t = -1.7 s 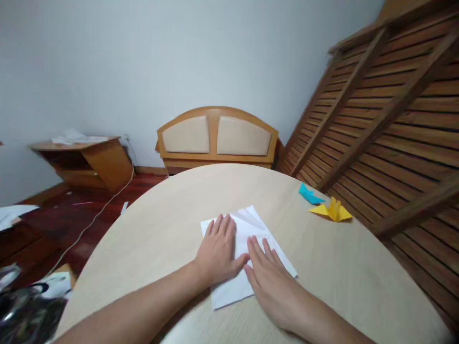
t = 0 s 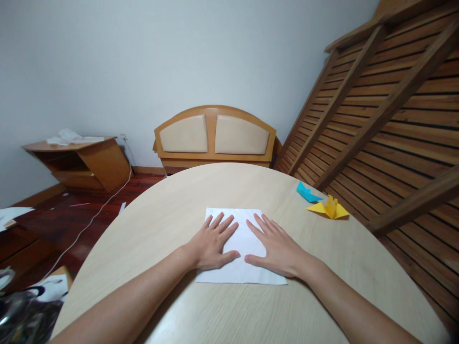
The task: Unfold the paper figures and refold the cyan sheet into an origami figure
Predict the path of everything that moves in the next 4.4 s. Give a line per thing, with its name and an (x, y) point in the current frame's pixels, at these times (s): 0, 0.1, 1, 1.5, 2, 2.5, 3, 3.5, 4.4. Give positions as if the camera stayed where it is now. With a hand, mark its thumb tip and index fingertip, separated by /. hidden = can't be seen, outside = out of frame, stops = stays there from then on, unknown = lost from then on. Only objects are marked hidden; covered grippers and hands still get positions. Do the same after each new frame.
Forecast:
white paper sheet: (239, 243) (239, 243) (180, 201) (172, 201) stops
yellow origami paper: (329, 208) (329, 208) (327, 207) (258, 216) (247, 221) (254, 221) (253, 224) (250, 231) (246, 219)
left hand: (240, 255)/(239, 224) (239, 258)/(239, 224) (183, 206)/(179, 194) (254, 241)/(246, 214) (241, 231)/(239, 227) (246, 240)/(242, 240) (252, 247)/(246, 240) (246, 238)/(250, 236) (242, 231)/(244, 239)
right hand: (245, 258)/(247, 220) (250, 265)/(249, 222) (320, 202)/(322, 197) (271, 219)/(256, 207) (255, 227)/(269, 199) (257, 221)/(254, 217) (253, 228)/(251, 224) (254, 229)/(254, 225) (241, 246)/(240, 231)

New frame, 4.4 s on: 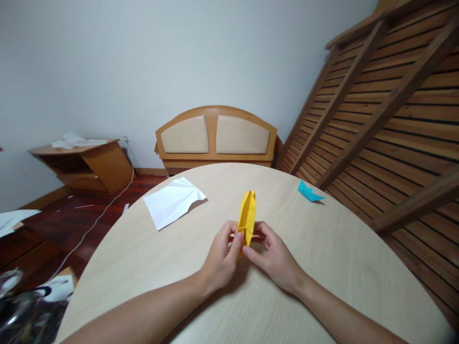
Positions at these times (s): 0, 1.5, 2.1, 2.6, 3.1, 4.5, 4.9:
yellow origami paper: (247, 220) (252, 219) (252, 230) (254, 225) (248, 228) (259, 226) (259, 236)
left hand: (243, 231)/(245, 239) (250, 242)/(251, 240) (251, 243)/(250, 237) (248, 239)/(244, 229) (249, 231)/(242, 224) (244, 234)/(248, 235) (248, 236)/(247, 235)
right hand: (242, 246)/(241, 231) (256, 236)/(254, 213) (256, 229)/(251, 222) (251, 235)/(256, 238) (258, 231)/(258, 235) (271, 213)/(275, 213) (262, 216)/(263, 212)

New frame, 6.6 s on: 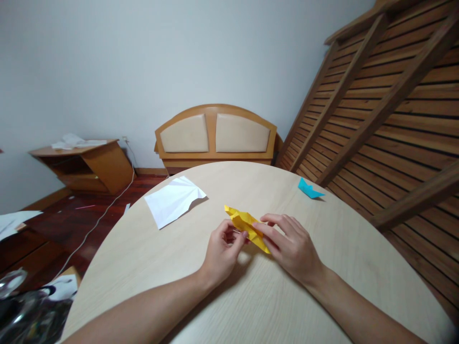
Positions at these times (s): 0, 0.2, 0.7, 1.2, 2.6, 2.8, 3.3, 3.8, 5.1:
yellow origami paper: (247, 227) (248, 228) (250, 228) (245, 220) (253, 221) (254, 223) (261, 223) (258, 225) (251, 227)
left hand: (249, 231)/(247, 229) (249, 233)/(248, 231) (243, 224)/(240, 225) (247, 229)/(246, 226) (238, 222)/(243, 222) (234, 221)/(240, 224) (240, 228)/(248, 218) (241, 235)/(250, 226) (239, 235)/(245, 217)
right hand: (265, 230)/(252, 225) (264, 230)/(253, 224) (266, 224)/(261, 225) (259, 231)/(251, 228) (267, 219)/(267, 211) (269, 214)/(268, 207) (250, 235)/(272, 200) (258, 233)/(258, 214) (262, 229)/(255, 211)

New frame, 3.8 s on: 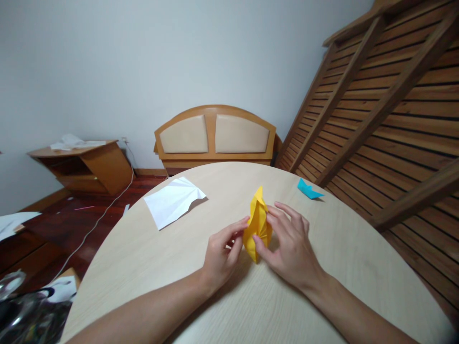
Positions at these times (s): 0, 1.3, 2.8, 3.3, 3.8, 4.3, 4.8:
yellow origami paper: (257, 226) (251, 228) (240, 230) (243, 238) (241, 231) (236, 222) (247, 221)
left hand: (241, 236)/(250, 227) (239, 235)/(245, 217) (236, 217)/(236, 216) (246, 227)/(248, 223) unknown
right hand: (257, 234)/(258, 215) (262, 229)/(255, 212) (269, 218)/(262, 203) (267, 226)/(271, 223) (276, 214)/(278, 219) (264, 227)/(256, 207) (265, 218)/(260, 220)

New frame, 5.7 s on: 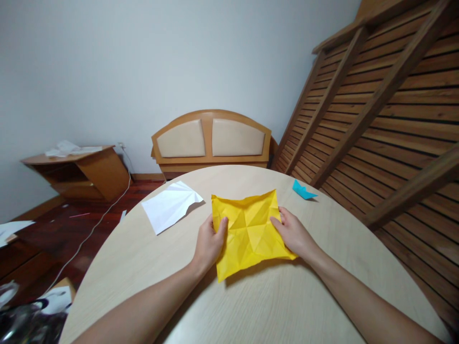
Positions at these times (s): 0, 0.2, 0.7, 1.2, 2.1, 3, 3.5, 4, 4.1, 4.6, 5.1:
yellow origami paper: (248, 232) (251, 232) (255, 247) (255, 254) (252, 228) (180, 201) (175, 204) (170, 207) stops
cyan origami paper: (304, 192) (304, 192) (304, 192) (304, 192) (304, 192) (302, 189) (291, 192) (236, 217) (236, 218) stops
left hand: (230, 217)/(230, 218) (226, 216)/(227, 217) (226, 221)/(223, 208) (261, 271)/(256, 234) (245, 255)/(249, 253) (148, 197)/(154, 198) unknown
right hand: (268, 216)/(263, 209) (268, 213)/(263, 210) (269, 220)/(267, 207) (249, 253)/(243, 231) (261, 229)/(259, 217) (298, 203)/(302, 192) (295, 198)/(291, 199) (248, 230)/(241, 230) (248, 231)/(241, 231) (251, 228)/(242, 221) (249, 227)/(242, 221)

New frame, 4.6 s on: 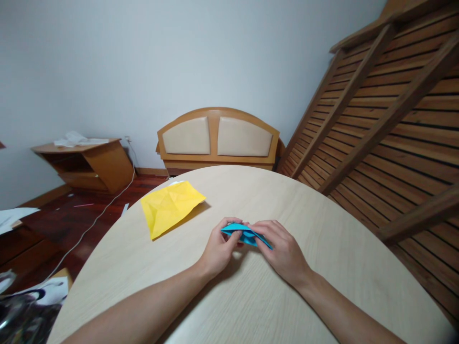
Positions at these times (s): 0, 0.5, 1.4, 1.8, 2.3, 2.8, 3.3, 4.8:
cyan origami paper: (245, 234) (244, 231) (247, 235) (248, 233) (248, 235) (251, 232) (254, 231) (249, 236)
left hand: (246, 229)/(242, 222) (248, 237)/(242, 218) (243, 226)/(242, 223) (238, 221)/(240, 219) (242, 224)/(241, 219) (244, 227)/(247, 223) (245, 229)/(251, 233) (239, 228)/(244, 221)
right hand: (256, 236)/(246, 228) (253, 236)/(246, 228) (253, 230)/(255, 223) (254, 227)/(252, 227) (253, 237)/(247, 232) (259, 232)/(254, 229) (258, 231)/(255, 230) (259, 236)/(250, 229)

